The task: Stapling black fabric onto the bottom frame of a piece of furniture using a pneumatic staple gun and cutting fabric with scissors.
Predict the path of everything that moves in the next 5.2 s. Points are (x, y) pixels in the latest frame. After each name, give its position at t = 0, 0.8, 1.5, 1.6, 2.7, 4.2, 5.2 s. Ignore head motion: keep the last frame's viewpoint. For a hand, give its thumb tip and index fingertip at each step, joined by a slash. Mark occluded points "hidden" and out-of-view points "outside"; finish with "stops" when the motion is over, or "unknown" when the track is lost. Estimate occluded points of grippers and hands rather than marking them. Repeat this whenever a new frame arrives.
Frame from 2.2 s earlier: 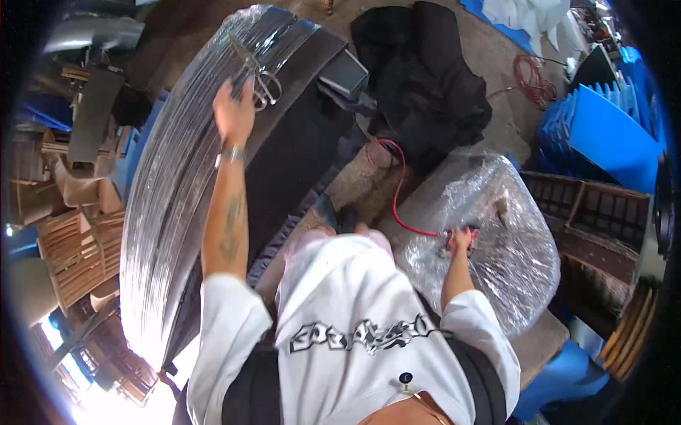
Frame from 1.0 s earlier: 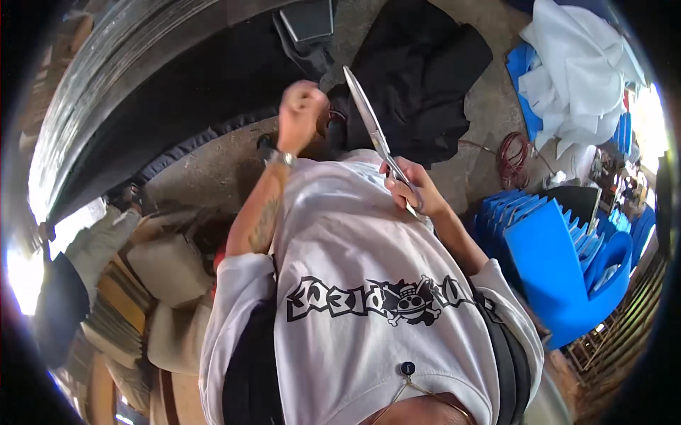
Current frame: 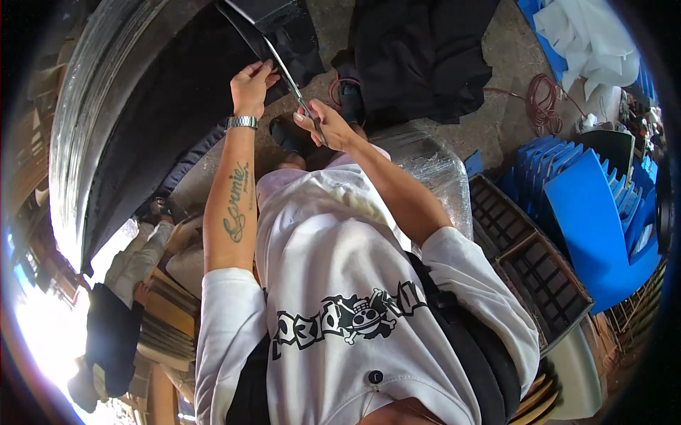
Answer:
large metal scissors: (295, 90) (303, 86) (290, 80) (291, 79) (307, 47) (321, 148) (268, 112)
black fabric dust cover: (186, 106) (200, 99) (193, 89) (195, 85) (203, 48) (209, 118) (216, 121)
left hand: (270, 61)/(268, 62) (281, 62)/(276, 62) (267, 67)/(264, 65) (268, 66)/(265, 64) (283, 41)/(276, 44) (224, 45)/(234, 9) (271, 55)/(281, 57)
right hand: (293, 118)/(302, 117) (301, 107)/(301, 111) (289, 94)/(294, 103) (290, 95)/(295, 104) (306, 63)/(304, 72) (298, 174)/(311, 163) (254, 126)/(268, 123)

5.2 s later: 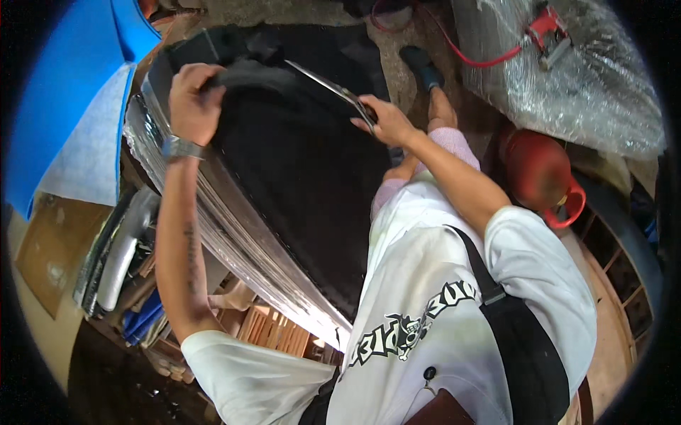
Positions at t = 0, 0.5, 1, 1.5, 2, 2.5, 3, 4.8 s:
large metal scissors: (343, 93) (300, 69) (275, 69) (211, 220) (319, 158) (279, 30) (248, 27) (212, 183)
black fabric dust cover: (303, 170) (322, 180) (316, 181) (308, 138) (286, 135) (273, 119) (259, 114) (286, 167)
small black fabric scrap: (243, 76) (252, 71) (151, 135) (102, 185) hidden hidden hidden hidden
left hand: (219, 80)/(220, 67) (243, 80)/(239, 72) (251, 70)/(234, 77) (97, 195)/(90, 194) (208, 94)/(203, 81) (204, 65)/(203, 62) (190, 60)/(189, 53) (200, 81)/(196, 77)
right hand: (355, 119)/(362, 99) (330, 99)/(328, 67) (306, 100)/(301, 71) (247, 216)/(237, 201) (341, 177)/(342, 155) (265, 26)/(296, 22) (225, 23)/(258, 13) (222, 88)/(220, 80)

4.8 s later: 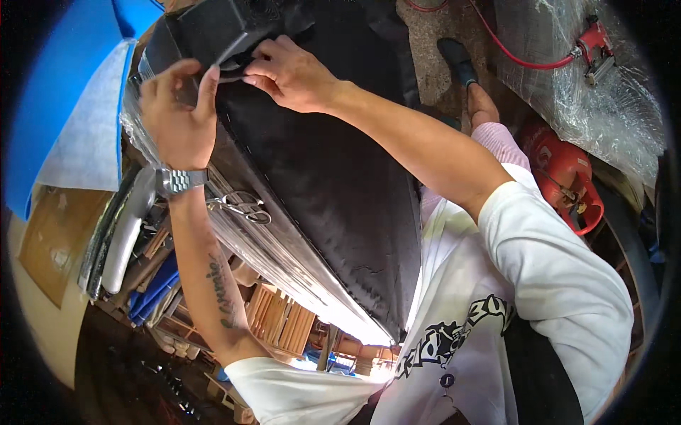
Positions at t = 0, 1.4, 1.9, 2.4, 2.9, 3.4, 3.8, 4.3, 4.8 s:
red pneumatic staple gun with hose: (595, 45) (595, 45) (607, 54) (411, 102) (304, 115) (303, 99) (307, 122) (247, 111) (293, 99)
black fabric dust cover: (340, 191) (317, 200) stops
left hand: (217, 75)/(209, 68) (230, 65)/(198, 42) (231, 39)/(213, 6) (229, 100)/(213, 79) (217, 116)/(200, 100) unknown
right hand: (251, 83)/(247, 71) (614, 83)/(617, 83) (599, 35)/(603, 43) (436, 122)/(413, 125) (291, 121)/(301, 125) (292, 105)/(297, 109) (305, 119)/(300, 135) (235, 132)/(252, 141) (283, 114)/(290, 121)

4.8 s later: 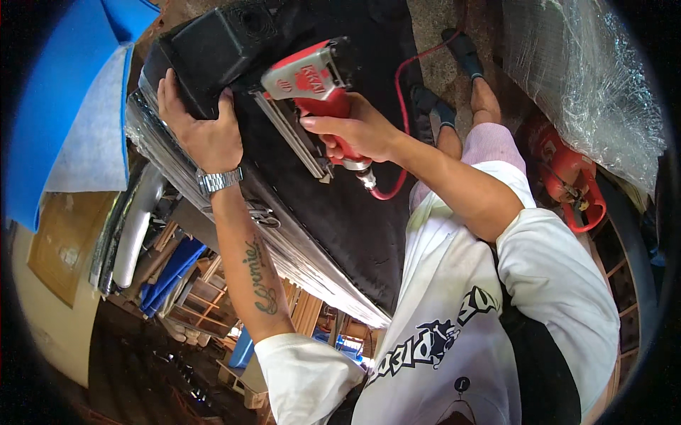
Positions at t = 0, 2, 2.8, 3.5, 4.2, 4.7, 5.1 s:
large metal scissors: (253, 212) (253, 212) (253, 212) (253, 212) (268, 184) hidden hidden
red pneumatic staple gun with hose: (316, 101) (575, 141) hidden hidden hidden hidden hidden
black fabric dust cover: (351, 218) (351, 218) (606, 149) hidden hidden hidden hidden
left hand: (225, 88)/(172, 69) (213, 133)/(170, 111) unknown
right hand: (306, 118)/(314, 124) (579, 122)/(554, 115) unknown

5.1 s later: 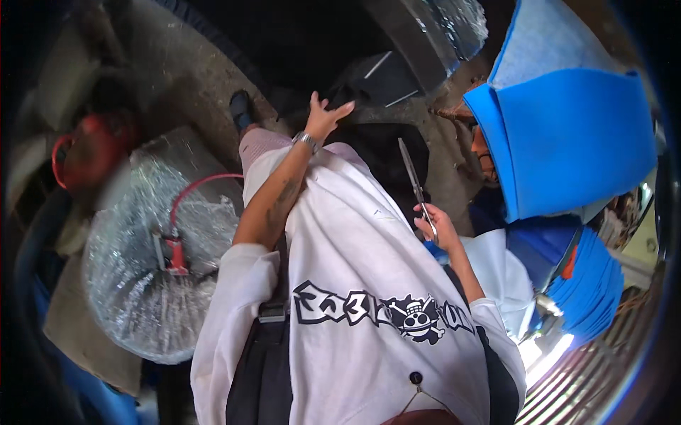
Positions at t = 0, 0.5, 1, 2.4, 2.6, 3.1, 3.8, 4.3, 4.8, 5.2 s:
large metal scissors: (418, 191) (416, 139) (396, 112) outside outside hidden hidden hidden hidden hidden
black fabric dust cover: (298, 42) (293, 77) (288, 73) (287, 7) (287, 7) (287, 7) (303, 41) (305, 49) (304, 39) (300, 31)
left hand: (360, 108)/(330, 98) (334, 101)/(335, 105) (325, 102)/(327, 110) outside outside outside (315, 27)/(323, 32) (327, 33)/(332, 26) (317, 25)/(317, 18) (328, 16)/(333, 17)
right hand: (424, 224)/(424, 212) (391, 159)/(393, 141) (358, 133)/(364, 124) (435, 29)/(442, 25) (340, 63)/(351, 58) (351, 68)/(358, 67) (342, 59)/(343, 58) (346, 65)/(352, 63) (353, 46)/(352, 43) (350, 44)/(350, 42)

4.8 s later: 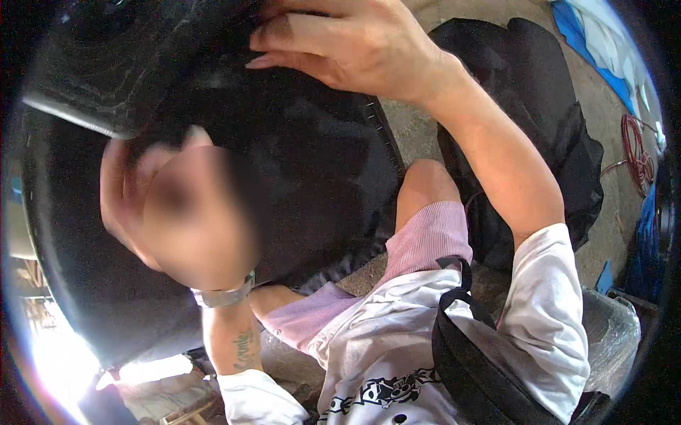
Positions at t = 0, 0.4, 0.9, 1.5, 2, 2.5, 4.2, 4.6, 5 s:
black fabric dust cover: (293, 175) (273, 187) (273, 184) (270, 200) (278, 188) (269, 183) (296, 195) (305, 187) (305, 187)
left hand: (190, 133)/(158, 138) (190, 109)/(173, 88) (175, 115)/(168, 106) (185, 125)/(184, 105) (193, 127)/(175, 111) (182, 141)/(162, 136) (316, 103)/(278, 28) (366, 124)/(358, 49) (317, 131)/(283, 88)
right hand: (294, 19)/(279, 20) (292, 32)/(284, 35) (270, 20)/(264, 11) (246, 99)/(240, 81) (261, 75)/(237, 59) (228, 64)/(230, 59) outside (492, 67)/(500, 33) unknown

